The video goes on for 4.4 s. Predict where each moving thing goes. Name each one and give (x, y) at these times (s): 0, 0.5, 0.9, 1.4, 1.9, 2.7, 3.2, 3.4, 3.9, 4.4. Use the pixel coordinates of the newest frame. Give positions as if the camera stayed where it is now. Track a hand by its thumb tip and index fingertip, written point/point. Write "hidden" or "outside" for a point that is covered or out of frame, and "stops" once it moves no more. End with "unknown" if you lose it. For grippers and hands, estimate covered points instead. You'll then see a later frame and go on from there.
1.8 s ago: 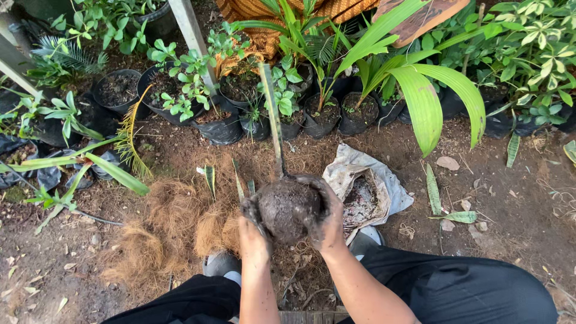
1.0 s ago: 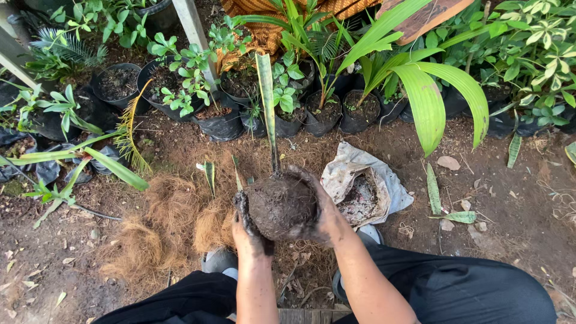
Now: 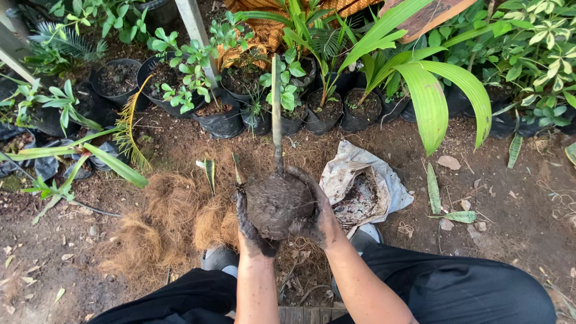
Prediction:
mud ball with snake plant leaf: (280, 205) (291, 199) (279, 206) (292, 211) (306, 195) (300, 205) (311, 206) (302, 207) (305, 191) (302, 197)
left hand: (247, 195)/(264, 185) (293, 209)/(268, 180) (250, 197)/(258, 185) (267, 214)/(254, 193) (211, 212)/(241, 172) (252, 197)/(235, 180) (265, 199)/(224, 194) (261, 203)/(228, 192) (259, 199)/(237, 185) (266, 203)/(222, 190)
right hand: (315, 187)/(289, 169) (324, 183)/(310, 174) (284, 249)/(293, 177) (287, 223)/(299, 190) (337, 183)/(317, 167) (330, 196)/(311, 175) (342, 206)/(333, 179) (326, 213)/(330, 187) (333, 176)/(307, 169) (320, 173)/(296, 170)

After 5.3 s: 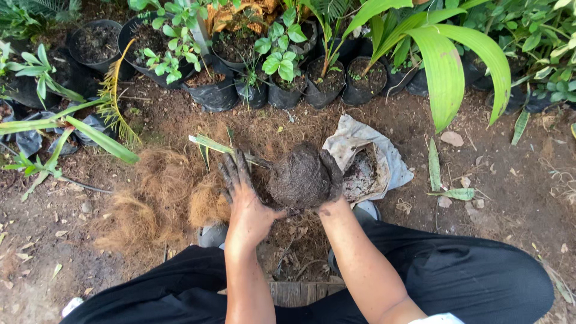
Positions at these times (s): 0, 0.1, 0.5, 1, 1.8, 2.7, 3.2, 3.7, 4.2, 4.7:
mud ball with snake plant leaf: (299, 177) (299, 177) (300, 171) (309, 170) (315, 163) (313, 166) (286, 186) (278, 182) (285, 184) (276, 199)
left hand: (289, 215)/(235, 160) (288, 213)/(235, 162) (284, 199)/(231, 165) (287, 195)/(239, 168) (278, 190)/(221, 162) (282, 192)/(231, 146) (263, 175)/(259, 162) (236, 179)/(252, 171) (284, 194)/(270, 157) (236, 183)/(257, 173)
right hand: (325, 151)/(303, 151) (325, 153)/(303, 150) (329, 164)/(311, 152) (341, 165)/(323, 151) (348, 153)/(326, 141) (334, 137)/(309, 137) (313, 175)/(304, 165) (311, 167)/(292, 156) (310, 183)/(314, 173) (309, 210)/(282, 154)

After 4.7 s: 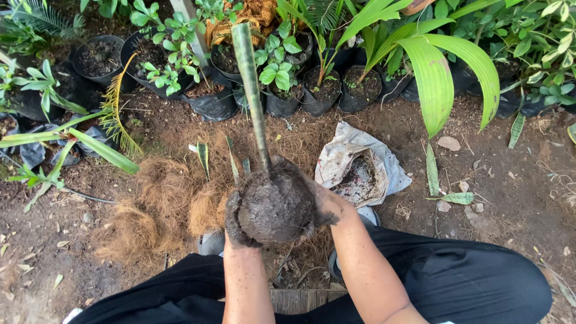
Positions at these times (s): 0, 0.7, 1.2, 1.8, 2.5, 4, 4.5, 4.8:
mud ball with snake plant leaf: (275, 206) (291, 198) (272, 187) (297, 180) (286, 188) (289, 188) (277, 190) (279, 194)
left hand: (235, 190)/(256, 181) (277, 206)/(269, 178) (245, 176)/(243, 160) (268, 186)/(265, 166) (253, 181)/(258, 168) (252, 176)/(260, 173) (252, 180)/(254, 171) (273, 208)/(258, 169)
right hand: (307, 217)/(280, 161) (347, 154)/(310, 130) (335, 180)/(301, 140) (317, 156)/(302, 158) (313, 171)/(300, 160) (310, 162)/(299, 162) (320, 175)/(285, 159) (304, 174)/(297, 171)

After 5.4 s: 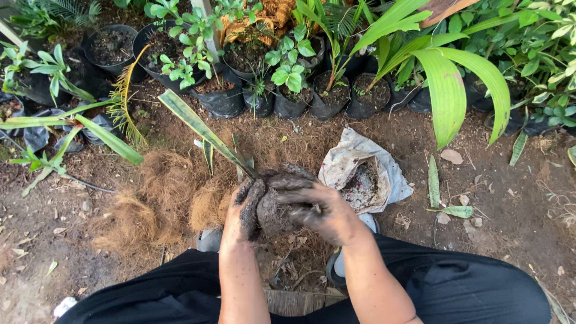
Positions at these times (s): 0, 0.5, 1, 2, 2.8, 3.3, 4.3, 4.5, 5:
mud ball with snake plant leaf: (282, 205) (291, 209) (280, 204) (290, 198) (273, 198) (294, 193) (272, 188) (250, 189) (247, 196)
left hand: (258, 183)/(266, 175) (276, 210)/(271, 182) (242, 189)/(262, 176) (245, 183)/(254, 181) (255, 183)/(267, 168) (261, 198)/(255, 174) (233, 178)/(261, 163) (215, 184)/(243, 168) (207, 196)/(234, 176)
right hand: (286, 216)/(277, 198) (294, 200)/(293, 164) (298, 230)/(287, 166) (306, 212)/(303, 173) (394, 275)/(360, 217) (303, 216)/(306, 159) (289, 189)/(293, 159) (309, 157)/(306, 151) (343, 181)/(355, 170)

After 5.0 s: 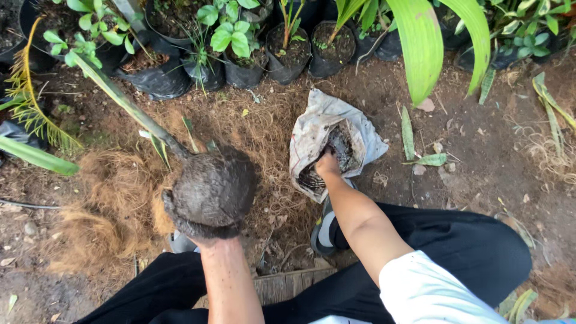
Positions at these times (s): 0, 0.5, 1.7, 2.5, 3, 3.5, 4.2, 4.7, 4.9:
mud ball with snake plant leaf: (213, 188) (220, 191) (247, 170) (251, 174) (258, 171) (258, 179) (259, 176) (254, 184) (248, 191)
left hand: (165, 199)/(194, 169) (172, 197)/(202, 167) (224, 163)/(213, 144) (231, 178)/(222, 147) (247, 176)/(230, 150) (220, 172)/(225, 159) (257, 198)/(232, 152) (220, 176)/(221, 162) (205, 170)/(206, 159)
right hand: (317, 148)/(328, 135) (306, 164)/(310, 160) (266, 172)/(269, 153) (280, 168)/(266, 133) (261, 179)/(272, 146) (300, 168)/(280, 143) (296, 139)/(285, 137) (250, 215)/(245, 161) (273, 210)/(247, 157)

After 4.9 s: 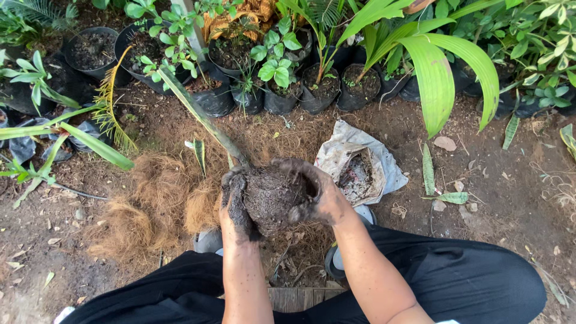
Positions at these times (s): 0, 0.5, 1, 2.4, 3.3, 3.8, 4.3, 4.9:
mud ball with snake plant leaf: (274, 198) (291, 186) (298, 183) (274, 179) (281, 195) (273, 190) (294, 190) (283, 184)
left hand: (238, 176)/(240, 168) (269, 189)/(263, 173) (265, 191)/(257, 157) (275, 192)/(248, 161) (256, 182)/(251, 173) (236, 177)/(232, 161) (264, 194)/(259, 167) (257, 174)/(268, 162)
right hand: (295, 214)/(277, 167) (320, 167)/(301, 162) (304, 159)/(287, 160) (298, 168)/(288, 150) (312, 165)/(299, 164) (306, 193)/(277, 156) (300, 169)/(282, 168) (289, 176)/(290, 154)

